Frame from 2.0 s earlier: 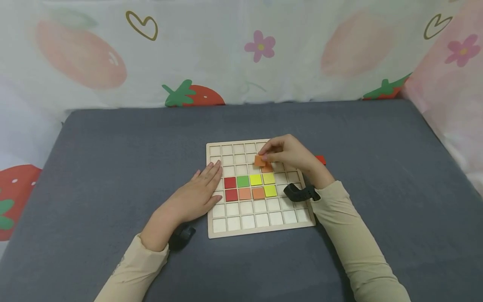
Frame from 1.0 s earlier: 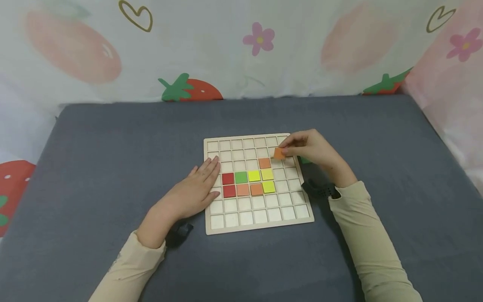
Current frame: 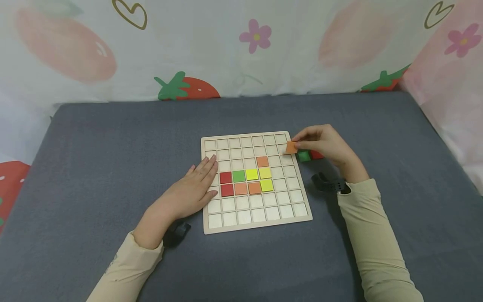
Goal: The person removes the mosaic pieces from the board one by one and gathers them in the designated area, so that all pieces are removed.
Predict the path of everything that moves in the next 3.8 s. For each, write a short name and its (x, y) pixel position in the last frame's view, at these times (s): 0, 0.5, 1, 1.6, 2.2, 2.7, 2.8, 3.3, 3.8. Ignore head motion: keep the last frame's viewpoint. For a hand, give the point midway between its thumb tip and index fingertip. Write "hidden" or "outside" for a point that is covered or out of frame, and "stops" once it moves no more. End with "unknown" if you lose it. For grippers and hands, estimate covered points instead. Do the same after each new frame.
orange square tile: (291, 148) (295, 146) (300, 144) (305, 144) (309, 143) (313, 144) (314, 144) (318, 144) (321, 145)

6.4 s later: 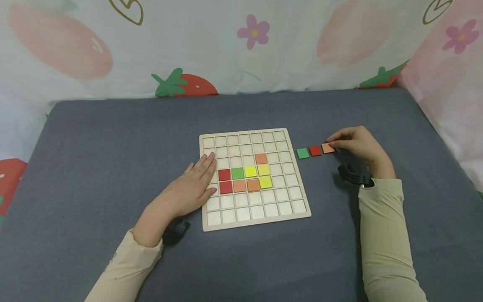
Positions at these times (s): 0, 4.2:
right hand: (320, 143) (262, 154)

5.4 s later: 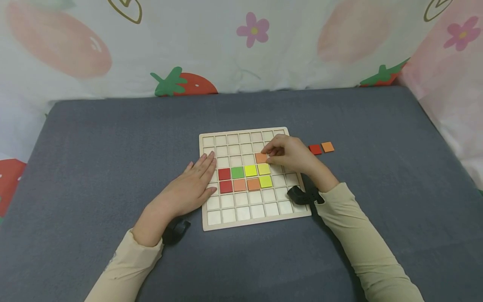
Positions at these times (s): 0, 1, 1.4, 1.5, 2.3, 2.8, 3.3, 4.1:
orange square tile: (261, 158) (262, 159) (263, 158) (263, 157) (280, 156) (305, 150) (322, 148) (335, 144)
right hand: (261, 158) (261, 158) (261, 156) (262, 155) (277, 151) (300, 146) (317, 145) (328, 140)

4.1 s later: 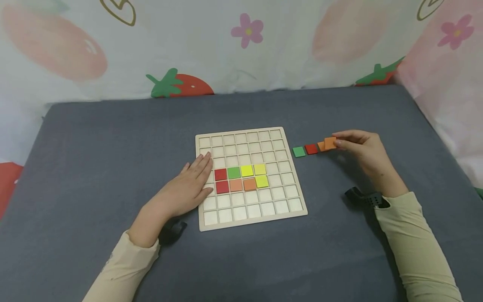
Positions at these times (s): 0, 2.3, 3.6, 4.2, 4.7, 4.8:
right hand: (324, 139) (333, 139) (302, 142) (276, 150) (260, 154) (253, 155)

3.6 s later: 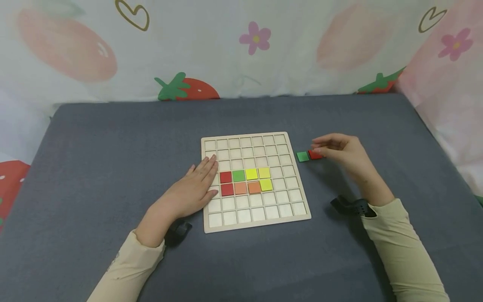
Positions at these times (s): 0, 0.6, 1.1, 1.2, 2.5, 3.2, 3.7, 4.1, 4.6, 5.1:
right hand: (306, 147) (280, 153) (265, 157) (258, 158) (228, 169) (225, 172) (224, 174) (224, 175) (226, 172) (227, 170)

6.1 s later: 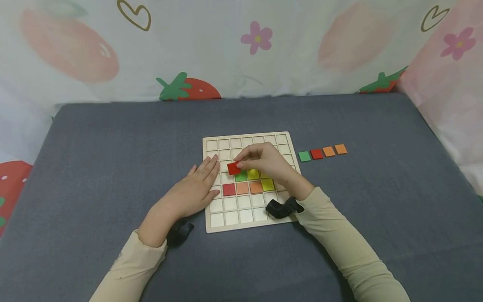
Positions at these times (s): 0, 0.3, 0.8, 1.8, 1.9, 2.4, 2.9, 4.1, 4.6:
red square tile: (234, 169) (236, 169) (247, 170) (267, 173) (268, 173) (276, 174) (282, 174) (299, 169) (305, 169)
right hand: (234, 163) (236, 163) (247, 164) (266, 167) (267, 167) (273, 168) (280, 168) (296, 163) (301, 163)

